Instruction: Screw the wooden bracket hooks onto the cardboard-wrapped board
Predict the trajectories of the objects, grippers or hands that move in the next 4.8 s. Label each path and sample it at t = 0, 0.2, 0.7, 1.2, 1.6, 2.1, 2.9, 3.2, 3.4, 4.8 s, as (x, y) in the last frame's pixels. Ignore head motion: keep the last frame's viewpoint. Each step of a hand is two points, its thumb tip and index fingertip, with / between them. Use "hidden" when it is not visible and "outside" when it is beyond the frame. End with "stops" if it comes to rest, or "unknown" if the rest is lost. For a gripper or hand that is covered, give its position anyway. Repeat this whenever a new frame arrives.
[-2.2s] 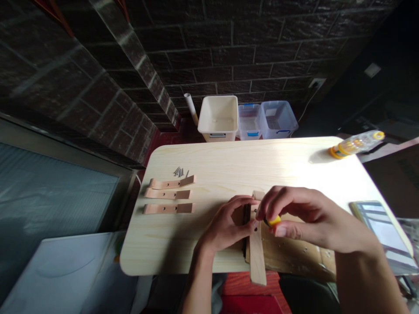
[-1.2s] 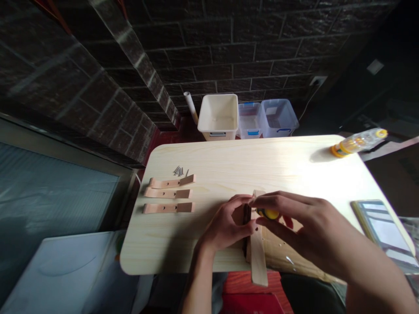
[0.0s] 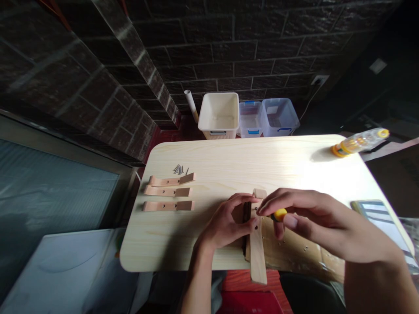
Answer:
right hand: (285, 225)/(262, 217) (283, 227)/(262, 213) (281, 224)/(263, 214) (280, 223)/(271, 211) (287, 221)/(267, 215) (284, 223)/(268, 218) (286, 222)/(268, 218) (282, 232)/(271, 222) (283, 234)/(271, 221) (287, 222)/(266, 217)

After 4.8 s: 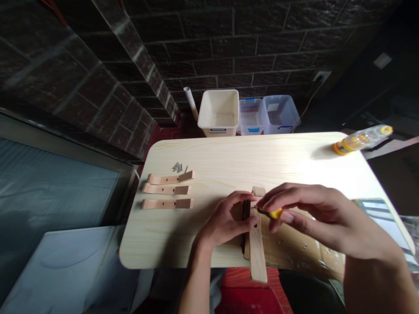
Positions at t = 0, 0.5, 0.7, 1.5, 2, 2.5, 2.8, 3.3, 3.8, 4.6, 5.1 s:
right hand: (285, 222)/(264, 216) (285, 224)/(267, 217) (284, 224)/(271, 213) (278, 223)/(267, 211) (278, 217)/(268, 208) (278, 217)/(265, 205) (283, 224)/(266, 210) (281, 225)/(260, 210) (279, 223)/(264, 208) (280, 223)/(261, 206) (276, 224)/(262, 210)

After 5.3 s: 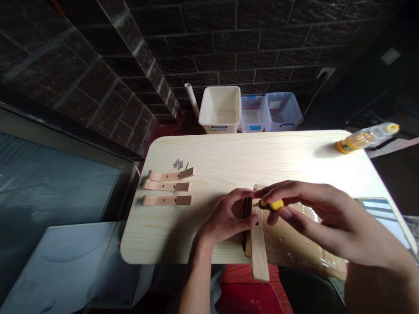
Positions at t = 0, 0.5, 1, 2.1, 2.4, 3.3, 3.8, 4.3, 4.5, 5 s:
right hand: (281, 222)/(265, 208) (283, 228)/(264, 217) (278, 226)/(267, 214) (284, 227)/(270, 212) (283, 225)/(265, 208) (281, 226)/(269, 211) (283, 226)/(266, 214) (283, 223)/(261, 214) (277, 223)/(265, 210) (280, 224)/(272, 209)

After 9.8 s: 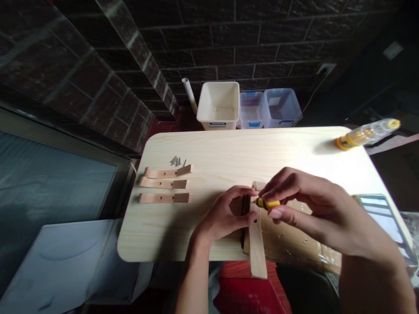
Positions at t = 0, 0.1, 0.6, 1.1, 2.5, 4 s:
right hand: (276, 225)/(266, 211) (275, 223)/(261, 209) (280, 222)/(266, 206) (281, 224)/(267, 211) (272, 217)/(265, 201) (275, 221)/(260, 208)

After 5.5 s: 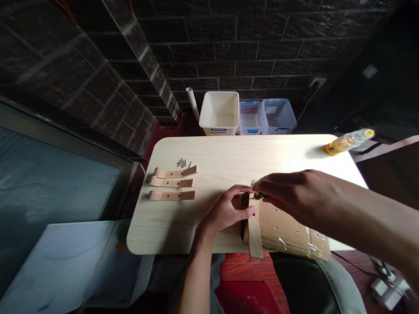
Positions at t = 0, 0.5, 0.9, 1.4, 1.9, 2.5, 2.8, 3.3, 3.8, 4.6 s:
yellow and black screwdriver: (258, 194) (257, 201) (258, 220) (255, 222) (258, 219) (261, 219) (257, 216) (258, 211) stops
left hand: (255, 209)/(255, 192) (255, 214)/(255, 194) (256, 224)/(253, 204) (257, 230)/(252, 206) (256, 231)/(252, 207) (257, 230)/(252, 206) stops
right hand: (271, 198)/(257, 196) (272, 196)/(269, 202) (272, 217)/(265, 218) (267, 229)/(258, 215) (269, 232)/(260, 213) (268, 231)/(263, 212) (257, 228)/(259, 205) (263, 223)/(263, 205) (262, 225)/(264, 207) (265, 228)/(258, 201)

